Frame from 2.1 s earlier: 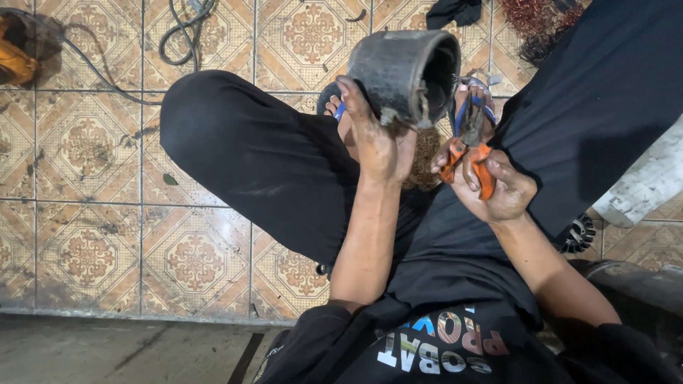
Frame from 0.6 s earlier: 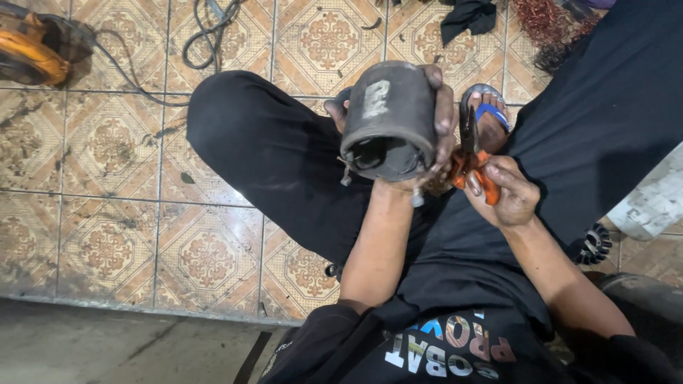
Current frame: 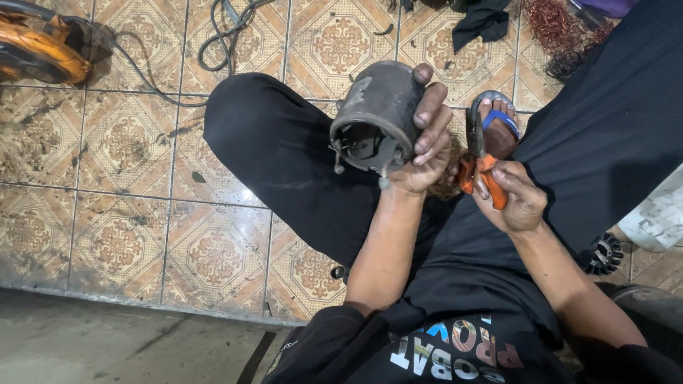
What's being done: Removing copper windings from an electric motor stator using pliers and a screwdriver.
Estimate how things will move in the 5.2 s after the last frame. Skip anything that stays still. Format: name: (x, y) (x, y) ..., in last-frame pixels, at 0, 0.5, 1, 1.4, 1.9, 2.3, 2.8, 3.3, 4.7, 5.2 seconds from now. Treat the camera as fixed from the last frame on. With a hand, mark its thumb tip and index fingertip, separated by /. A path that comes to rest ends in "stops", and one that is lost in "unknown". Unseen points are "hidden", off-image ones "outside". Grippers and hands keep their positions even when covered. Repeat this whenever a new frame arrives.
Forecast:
dark cylindrical motor stator: (378, 117) (402, 128) (359, 136) (355, 134) (354, 134) (384, 130) (470, 101) (462, 67) (461, 94) (475, 93)
orange-handled long-nose pliers: (479, 160) (476, 166) (479, 165) (477, 162) (477, 159) (494, 182) (549, 108) (534, 118) (494, 171) (496, 168)
left hand: (361, 116)/(421, 73) (348, 131)/(430, 79) (366, 97)/(357, 72) (349, 144)/(360, 76) (350, 146)/(357, 75) (365, 142)/(380, 59) (458, 131)/(439, 31) (424, 101)/(445, 62) (430, 93)/(444, 44) (461, 81)/(462, 44)
right hand: (502, 176)/(494, 190) (495, 175)/(486, 191) (497, 177)/(490, 200) (497, 179)/(484, 182) (499, 177)/(490, 187) (512, 213)/(479, 184) (495, 145)/(518, 124) (481, 114)/(541, 105) (512, 188)/(486, 177) (497, 184)/(482, 178)

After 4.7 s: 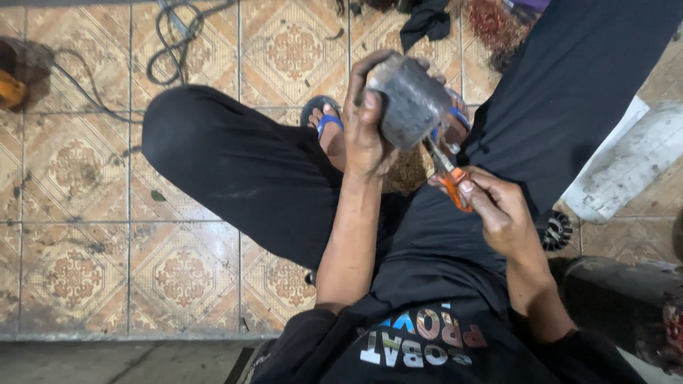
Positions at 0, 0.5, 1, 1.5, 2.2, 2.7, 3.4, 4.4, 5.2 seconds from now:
dark cylindrical motor stator: (408, 101) (422, 100) (403, 94) (396, 96) (375, 98) (388, 101) (392, 102) (411, 138) (470, 165)
orange-handled long-nose pliers: (449, 174) (450, 170) (452, 160) (470, 140) (431, 186) (436, 179) (459, 160) (476, 112) (505, 119)
left hand: (378, 101)/(387, 54) (407, 89)/(406, 54) (364, 69)/(379, 55) (351, 78)/(380, 56) (322, 90)/(374, 57) (341, 89)/(388, 56) (350, 85)/(381, 55) (445, 175)/(332, 108) (503, 221)/(442, 119)
right hand: (466, 189)/(442, 180) (452, 186)/(439, 181) (453, 177)/(462, 177) (493, 156)/(508, 137) (459, 185)/(421, 189) (460, 179)/(427, 189) (477, 184)/(495, 155) (470, 148)/(459, 130) (469, 162)/(450, 156)

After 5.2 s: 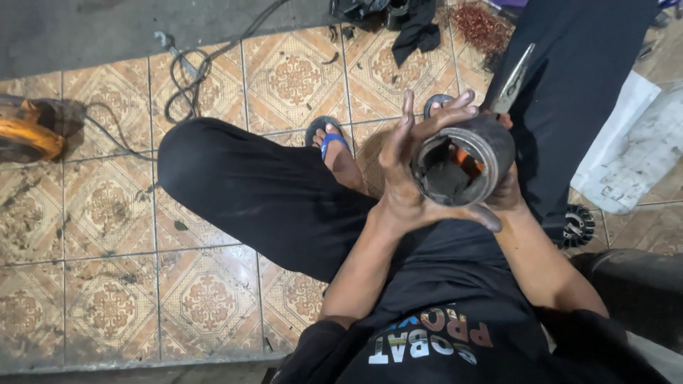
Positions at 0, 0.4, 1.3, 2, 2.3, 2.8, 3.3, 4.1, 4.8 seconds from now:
dark cylindrical motor stator: (463, 161) (463, 237) (453, 249) (453, 255) (453, 253) (461, 250) (465, 241) (371, 204) (374, 190)
orange-handled long-nose pliers: (499, 111) (472, 156) (421, 193) (421, 197) (426, 189) (436, 184) (445, 175) (483, 201) (505, 197)
left hand: (497, 213)/(417, 123) (463, 228)/(487, 186) (468, 276)/(458, 275) (445, 264)/(495, 240) (437, 254)/(486, 236) (451, 284)/(460, 282) (444, 262)/(471, 231) (368, 239)/(361, 147) (337, 205)/(355, 120)
right hand: (467, 158)/(449, 153) (456, 168)/(438, 176) (474, 222)/(421, 211) (434, 220)/(417, 210) (460, 222)/(428, 208) (497, 230)/(444, 204) (490, 223)/(449, 197) (443, 263)/(482, 204) (433, 233)/(488, 191)

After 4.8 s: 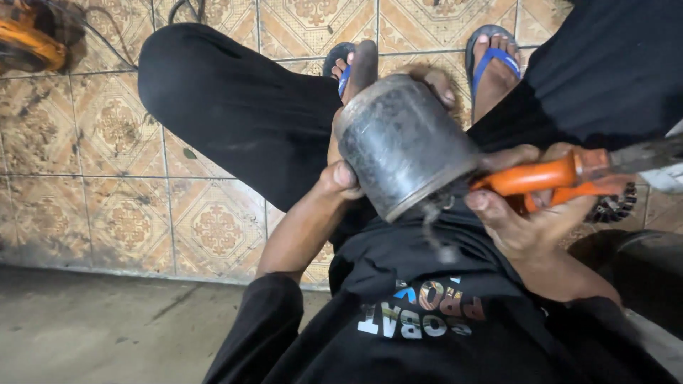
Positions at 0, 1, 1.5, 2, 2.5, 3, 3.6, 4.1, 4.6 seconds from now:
dark cylindrical motor stator: (406, 147) (430, 142) (422, 156) (413, 180) (414, 191) (415, 170) (418, 133) (425, 114) (438, 122)
orange-handled long-nose pliers: (589, 171) (595, 168) (588, 202) (583, 242) (584, 244) (586, 226) (529, 208) (510, 157) (508, 150)
left hand: (353, 168)/(388, 45) (381, 144)/(431, 38) (364, 150)/(436, 45) (355, 169)/(445, 63) (357, 182)/(443, 70) (361, 156)/(440, 65) (381, 133)/(389, 47) (392, 108)/(395, 45) (407, 112)/(405, 61)
right hand: (474, 202)/(567, 161) (492, 184)/(573, 145) (494, 195)/(534, 162) (549, 240)/(522, 225) (504, 249)/(527, 224) (483, 232)/(559, 192) (539, 224)/(532, 208) (526, 159)/(532, 161) (508, 155)/(542, 184)

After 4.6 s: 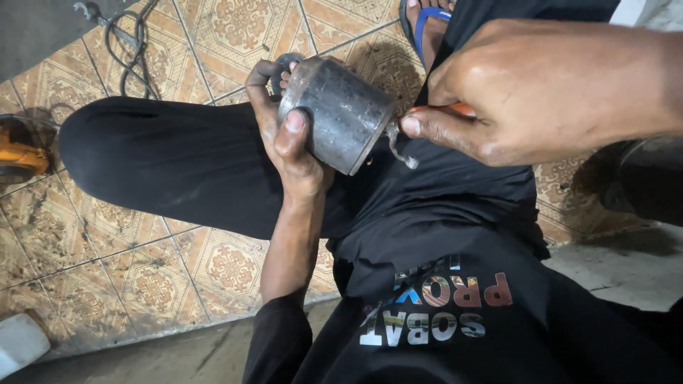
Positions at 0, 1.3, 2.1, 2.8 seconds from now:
dark cylindrical motor stator: (339, 115) (294, 107) (313, 117) (296, 124)
orange-handled long-nose pliers: (420, 115) (375, 158) (375, 145) (366, 168)
left hand: (298, 119)/(284, 67) (229, 104)/(279, 54) (264, 101)/(281, 56) (251, 114)/(247, 79)
right hand: (422, 121)/(467, 136) (393, 143)/(378, 186) (386, 154)/(409, 169) (381, 158)/(359, 178)

